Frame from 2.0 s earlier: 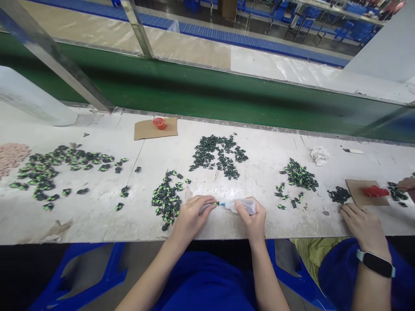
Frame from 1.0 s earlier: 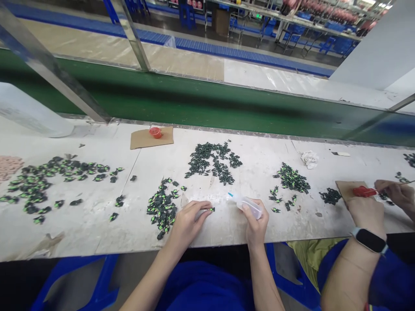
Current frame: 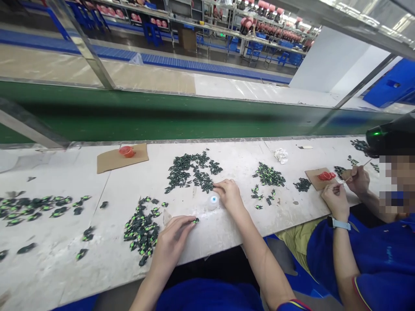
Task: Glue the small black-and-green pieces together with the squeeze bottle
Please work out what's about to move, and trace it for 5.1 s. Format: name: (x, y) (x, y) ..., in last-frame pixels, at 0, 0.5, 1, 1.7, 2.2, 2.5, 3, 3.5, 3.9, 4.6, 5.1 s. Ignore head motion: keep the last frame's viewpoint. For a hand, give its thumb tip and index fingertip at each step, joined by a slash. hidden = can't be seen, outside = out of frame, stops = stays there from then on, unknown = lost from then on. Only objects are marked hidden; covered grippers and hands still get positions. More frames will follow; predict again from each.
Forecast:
black-and-green piece: (196, 220) (199, 222) (208, 223) (205, 223) (205, 224) (206, 225) (242, 204) hidden hidden hidden hidden
small dark piece: (214, 186) (229, 187) (212, 222) (207, 223) (207, 224) (207, 225) (243, 204) hidden hidden hidden hidden
black-and-green piece: hidden hidden hidden hidden hidden hidden hidden (169, 205) (198, 215) stops
left hand: (192, 223)/(195, 222) (195, 226)/(195, 224) (206, 225)/(210, 224) (204, 228)/(204, 220) (203, 228)/(201, 212) (204, 229)/(202, 214) (186, 218)/(189, 209) (168, 205)/(172, 206) (195, 218)/(201, 215) (195, 218)/(197, 206) (195, 218)/(195, 208)
right hand: (213, 188)/(210, 187) (232, 191)/(227, 188) (214, 223)/(208, 220) (213, 227)/(205, 227) (212, 226)/(208, 229) (211, 229)/(208, 230) (244, 208)/(242, 207) (221, 212)/(226, 196) (215, 207)/(223, 203) (220, 203)/(222, 208) (217, 203)/(219, 210)

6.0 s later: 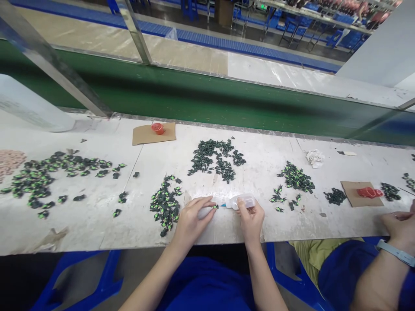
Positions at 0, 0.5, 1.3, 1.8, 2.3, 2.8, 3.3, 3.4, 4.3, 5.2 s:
small squeeze glue bottle with blue tip: (240, 203) (243, 204) (236, 197) stops
black-and-green piece: (216, 206) (215, 207) (216, 208) (219, 210) (229, 216) (228, 222) (227, 222) (227, 222) (237, 221) hidden
small dark piece: hidden hidden hidden (233, 180) (237, 220) (230, 222) (229, 222) (229, 222) (239, 221) hidden
left hand: (213, 208)/(214, 199) (213, 208)/(215, 199) (214, 207)/(217, 208) (216, 213)/(217, 211) (225, 219)/(227, 215) (223, 225)/(232, 221) (225, 227)/(229, 224) (224, 226)/(227, 223) (233, 225)/(230, 202) (180, 180)/(183, 184)
right hand: (239, 199)/(239, 205) (242, 198)/(242, 205) (241, 197)/(240, 185) (231, 180)/(233, 180) (243, 221)/(240, 223) (232, 223)/(231, 225) (231, 224)/(233, 223) (231, 226)/(234, 221) (244, 223)/(241, 225) (230, 199)/(234, 190)

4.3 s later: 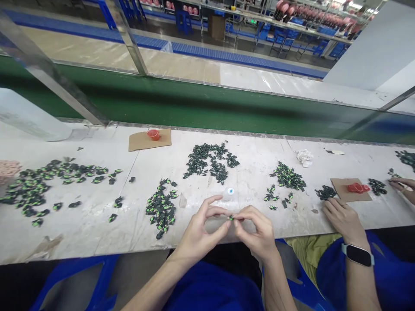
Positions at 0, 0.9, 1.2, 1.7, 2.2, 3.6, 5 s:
small squeeze glue bottle with blue tip: (230, 194) (228, 195) (234, 199) (238, 204) (235, 204) (239, 193) (226, 193)
black-and-green piece: hidden (177, 185) (202, 199) (213, 208) stops
left hand: (227, 223)/(224, 200) (176, 183)/(179, 187) (200, 198)/(201, 201) (210, 209)/(210, 207) (210, 210)/(210, 208) (210, 209)/(213, 205) (208, 210)/(211, 209)
right hand: (238, 220)/(234, 221) (224, 198)/(228, 190) (228, 205)/(236, 198) (236, 200)/(236, 206) (233, 200)/(234, 207) (236, 197)/(243, 193) (210, 167)/(206, 155)

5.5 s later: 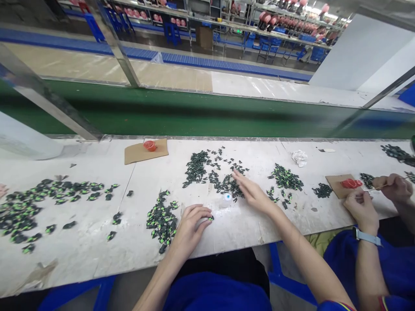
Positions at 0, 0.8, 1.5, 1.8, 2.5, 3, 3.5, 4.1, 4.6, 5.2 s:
small squeeze glue bottle with blue tip: (227, 200) (227, 200) (227, 200) (227, 200) (227, 200) (227, 200) (227, 200) (229, 205) (237, 208) (234, 212)
black-and-green piece: (211, 218) (216, 217) (220, 220) (221, 221) (224, 223) (227, 225) hidden hidden hidden hidden
small dark piece: hidden (237, 210) (223, 219) (223, 220) (225, 223) (229, 225) hidden hidden hidden hidden
black-and-green piece: hidden hidden hidden hidden hidden hidden hidden (186, 204) (210, 219) (207, 217)
left hand: (209, 219)/(212, 219) (213, 219)/(217, 216) (220, 222)/(222, 219) (223, 222)/(224, 218) (223, 227)/(226, 224) (227, 229)/(230, 224) (173, 205)/(179, 204) (182, 207)/(190, 205) (211, 219)/(213, 219) (204, 219)/(206, 211)
right hand: (240, 186)/(228, 176) (238, 215)/(231, 207) (224, 221)/(220, 219) (226, 221)/(223, 221) (228, 227)/(226, 220) (230, 228)/(230, 222) (247, 204)/(250, 192) (225, 212)/(221, 200) (233, 214)/(235, 205) (232, 220)/(232, 208)

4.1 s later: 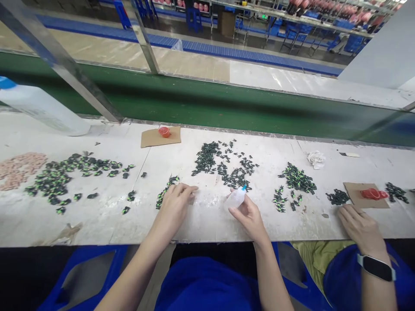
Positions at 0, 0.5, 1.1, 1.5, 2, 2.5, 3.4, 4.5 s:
small squeeze glue bottle with blue tip: (235, 199) (243, 203) (240, 207) (242, 206) (246, 209) (238, 210) (237, 210) (248, 200)
black-and-green piece: (194, 192) (216, 210) stops
left hand: (189, 194)/(198, 194) (216, 210)/(218, 210) (210, 209)/(212, 202) (209, 209)/(211, 203) (211, 208)/(213, 205) stops
right hand: (230, 206)/(228, 193) (239, 208)/(241, 200) (237, 214)/(238, 203) (239, 214)/(241, 203) (243, 210)/(244, 206) (236, 208)/(236, 209) (236, 207)/(235, 209) (244, 206)/(255, 203)

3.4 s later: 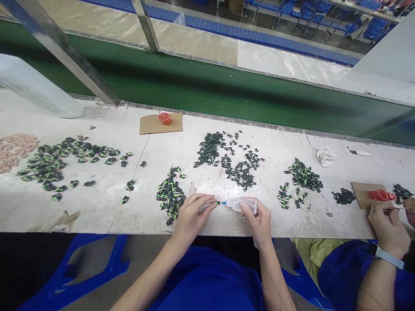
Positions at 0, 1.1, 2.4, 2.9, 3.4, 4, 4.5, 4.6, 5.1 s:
small squeeze glue bottle with blue tip: (241, 206) (254, 197) (243, 203) stops
black-and-green piece: (217, 203) (218, 203) (225, 208) (230, 221) (230, 225) (230, 224) (232, 226) (232, 226) (283, 198)
small dark piece: hidden hidden (263, 200) (235, 225) (232, 226) (233, 225) (233, 226) (233, 226) (283, 198)
left hand: (213, 202)/(216, 200) (214, 203)/(216, 200) (222, 210)/(226, 209) (230, 222)/(233, 218) (227, 226)/(233, 225) (228, 227)/(233, 223) (227, 227)/(235, 225) (228, 227)/(235, 227) (186, 196)/(188, 191)
right hand: (241, 203)/(239, 204) (249, 203)/(261, 200) (264, 205)/(263, 205) (237, 229)/(239, 228) (235, 230)/(238, 220) (234, 229)/(229, 225) (236, 228)/(232, 229) (236, 230)/(231, 231) (283, 200)/(281, 197)

